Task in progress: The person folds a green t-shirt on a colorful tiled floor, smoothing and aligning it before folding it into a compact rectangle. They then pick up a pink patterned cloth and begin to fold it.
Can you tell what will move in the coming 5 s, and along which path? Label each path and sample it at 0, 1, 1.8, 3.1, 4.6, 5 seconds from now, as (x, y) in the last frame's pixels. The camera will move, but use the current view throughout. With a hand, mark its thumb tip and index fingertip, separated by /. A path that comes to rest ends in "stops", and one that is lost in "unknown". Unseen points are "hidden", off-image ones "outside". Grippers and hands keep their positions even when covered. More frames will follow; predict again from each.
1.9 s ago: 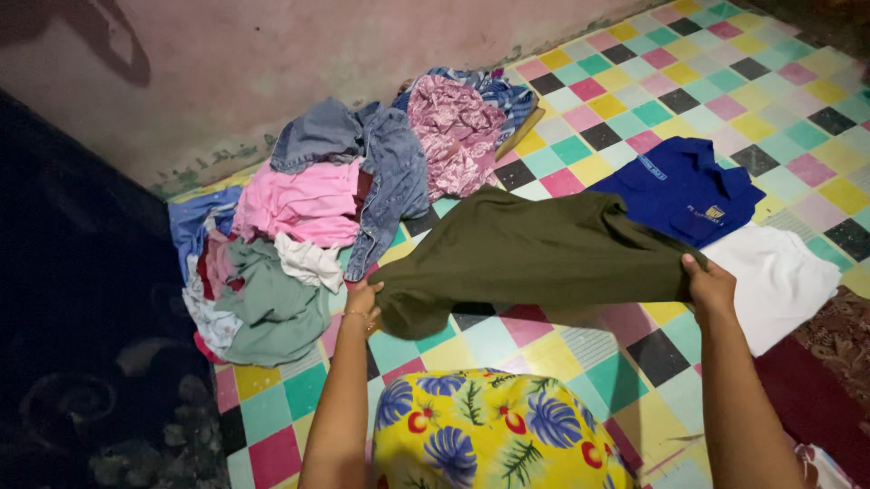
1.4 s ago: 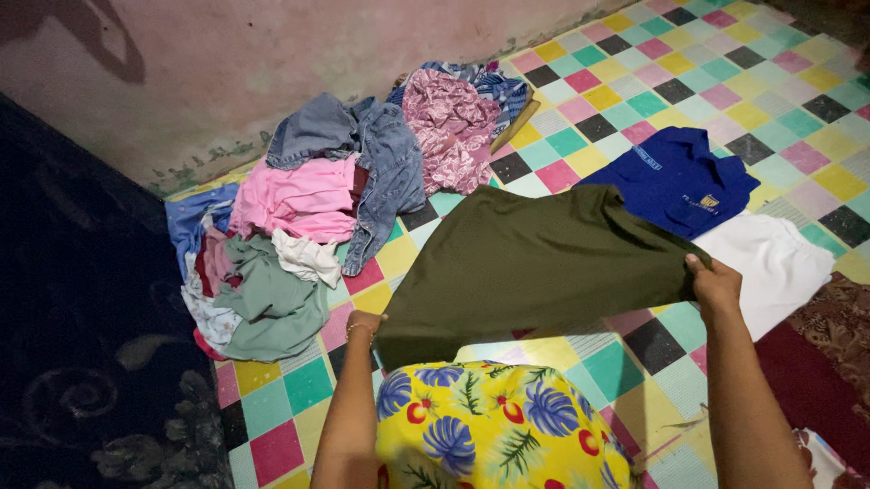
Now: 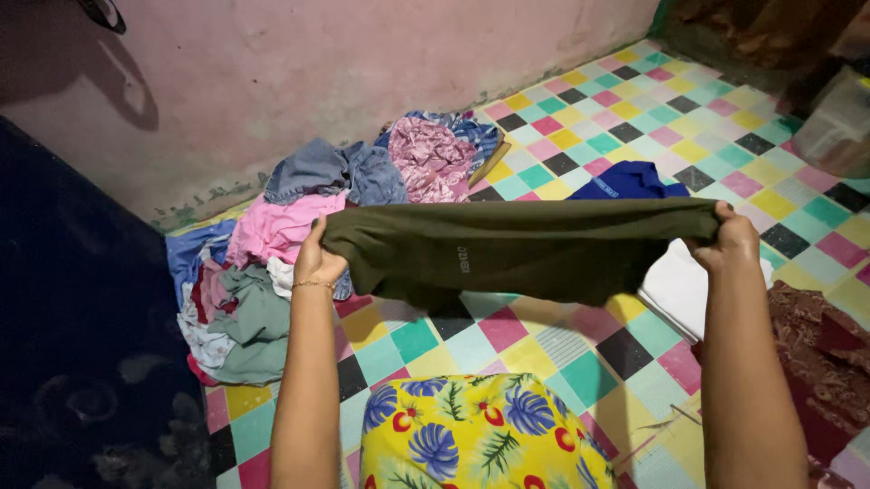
olive green t-shirt: (517, 250) (485, 171) (481, 263) (494, 276) (486, 280) (484, 281)
left hand: (321, 215)/(341, 209) (318, 123)/(313, 114) (367, 294)/(366, 294) (390, 373)/(382, 347) (425, 371)/(419, 360) (406, 382)/(416, 372)
right hand: (722, 203)/(710, 201) (664, 132)/(656, 129) (605, 249)/(602, 260) (606, 346)/(604, 331) (575, 343)/(574, 328) (560, 348)/(561, 321)

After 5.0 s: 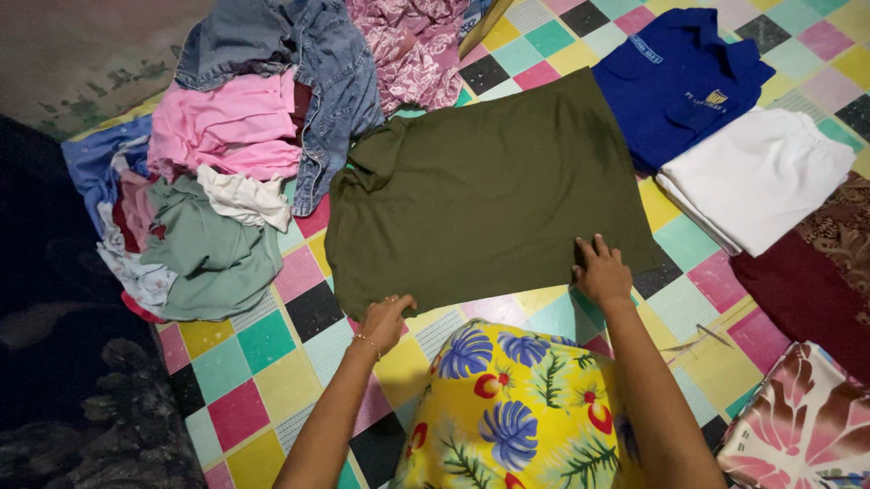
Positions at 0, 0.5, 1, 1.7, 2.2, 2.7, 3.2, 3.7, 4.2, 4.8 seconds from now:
left hand: (399, 317)/(410, 306) (443, 285)/(441, 257) (418, 249)/(406, 218) (453, 287)/(444, 282) (428, 306)/(424, 298) (431, 307)/(437, 287) (425, 300)/(435, 286) (461, 289)/(462, 262) (480, 298)/(461, 242) (480, 263)/(471, 223)
right hand: (578, 271)/(581, 239) (548, 256)/(553, 226) (557, 223)/(566, 195) (510, 257)/(512, 248) (485, 259)/(480, 260) (483, 248)/(481, 242) (606, 269)/(603, 246) (569, 254)/(571, 223) (555, 244)/(573, 212) (504, 295)/(498, 293)

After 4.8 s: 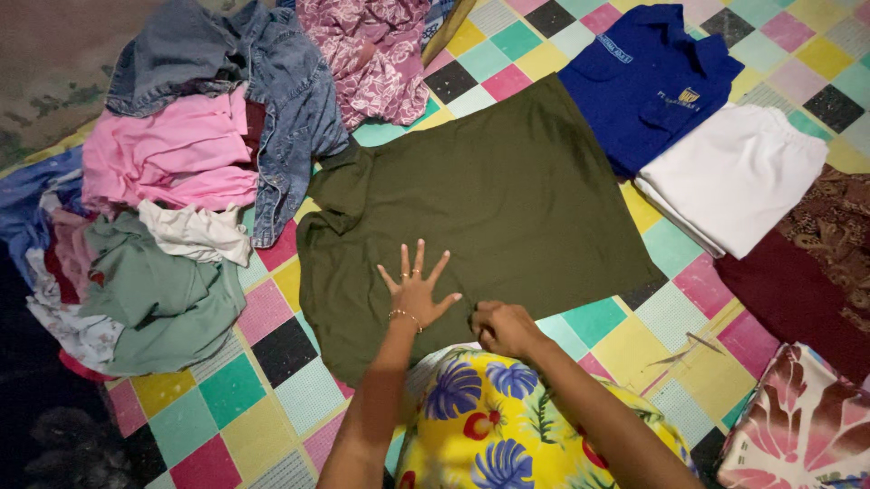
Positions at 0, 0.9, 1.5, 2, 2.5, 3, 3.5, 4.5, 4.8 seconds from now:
left hand: (459, 298)/(447, 254) (461, 265)/(444, 225) (487, 299)/(459, 233) (502, 259)/(507, 226) (503, 262)/(498, 216) (500, 264)/(486, 212) (542, 278)/(530, 222) (457, 208)/(453, 176) (452, 179)/(446, 148)
right hand: (487, 333)/(481, 331) (568, 242)/(601, 218) (580, 241)/(601, 212) (520, 308)/(516, 300) (506, 247)/(512, 212) (606, 214)/(631, 188) (611, 246)/(642, 218) (484, 239)/(484, 205) (498, 218)/(496, 188)

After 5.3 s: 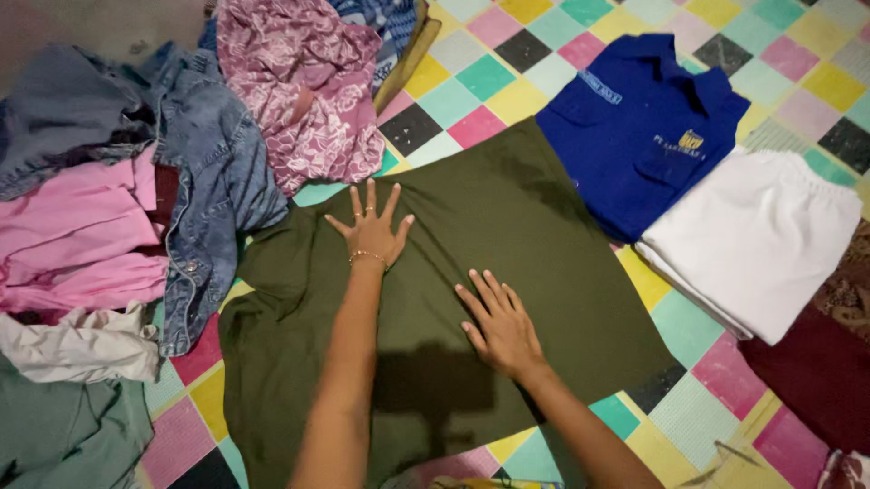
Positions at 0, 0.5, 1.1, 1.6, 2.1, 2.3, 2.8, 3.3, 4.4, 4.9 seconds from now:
olive green t-shirt: (442, 306) (442, 306) (442, 306) (437, 318) (437, 328) (440, 333) (422, 319) (419, 304) (423, 323) (418, 332)
left hand: (412, 217)/(397, 185) (449, 331)/(424, 287) (465, 407)/(440, 356) outside outside outside outside (248, 430)/(231, 413) outside (219, 484)/outside
right hand: (466, 325)/(461, 286) (476, 316)/(477, 274) (547, 342)/(568, 301) (630, 395)/(623, 364) (635, 390)/(625, 383) (644, 388)/(637, 380) (641, 334)/(632, 319) (588, 275)/(583, 262) (628, 337)/(625, 339) (612, 350)/(624, 355)

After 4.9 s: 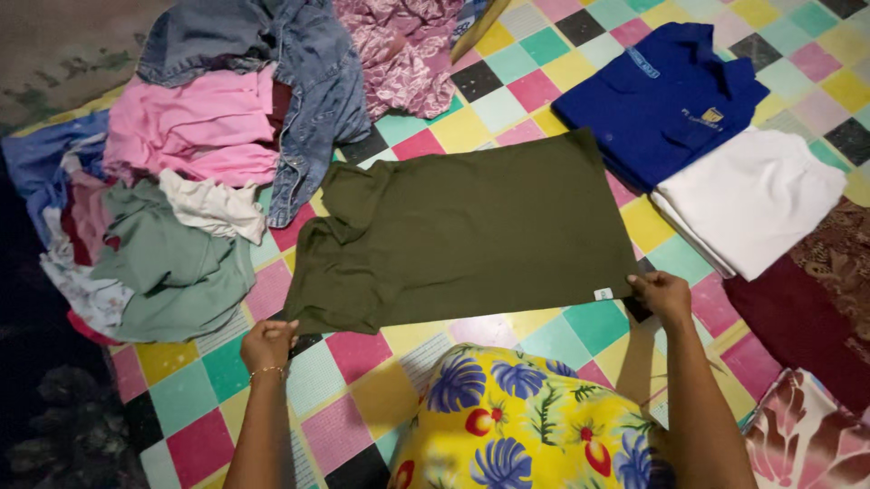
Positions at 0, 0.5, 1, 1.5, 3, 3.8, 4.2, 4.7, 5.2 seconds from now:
olive green t-shirt: (469, 235) (469, 231) (466, 233) (469, 228) (475, 231) (475, 231) (468, 239) (474, 257) (463, 250)
left hand: (296, 323)/(286, 328) (420, 278)/(419, 271) (475, 269)/(472, 263) (509, 291)/(510, 258) (499, 299)/(493, 262) (398, 263)/(399, 261) (389, 275)/(386, 262) (296, 348)/(291, 340) (309, 338)/(295, 343)
right hand: (627, 273)/(636, 282) (614, 252)/(623, 246) (621, 252)/(620, 246) (581, 253)/(601, 218) (572, 265)/(601, 238) (461, 312)/(456, 276) (460, 310)/(449, 281) (414, 324)/(414, 316) (415, 334)/(403, 317)

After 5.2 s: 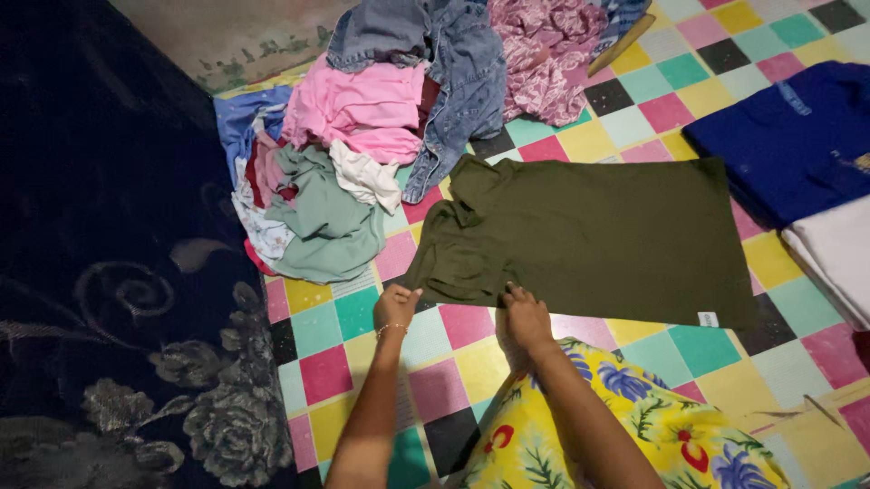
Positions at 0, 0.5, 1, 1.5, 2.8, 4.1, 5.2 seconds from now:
olive green t-shirt: (582, 240) (577, 234) (566, 226) (561, 222) (572, 225) (570, 220) (579, 227)
left hand: (419, 294)/(406, 296) (426, 283)/(413, 259) (427, 279)/(403, 248) (426, 275)/(402, 247) (448, 267)/(424, 235) stops
right hand: (513, 311)/(504, 294) (482, 287)/(481, 278) (442, 265)/(440, 257) (475, 172)/(473, 167) (502, 230)/(504, 228) (455, 183)/(461, 177) (515, 222)/(525, 216)

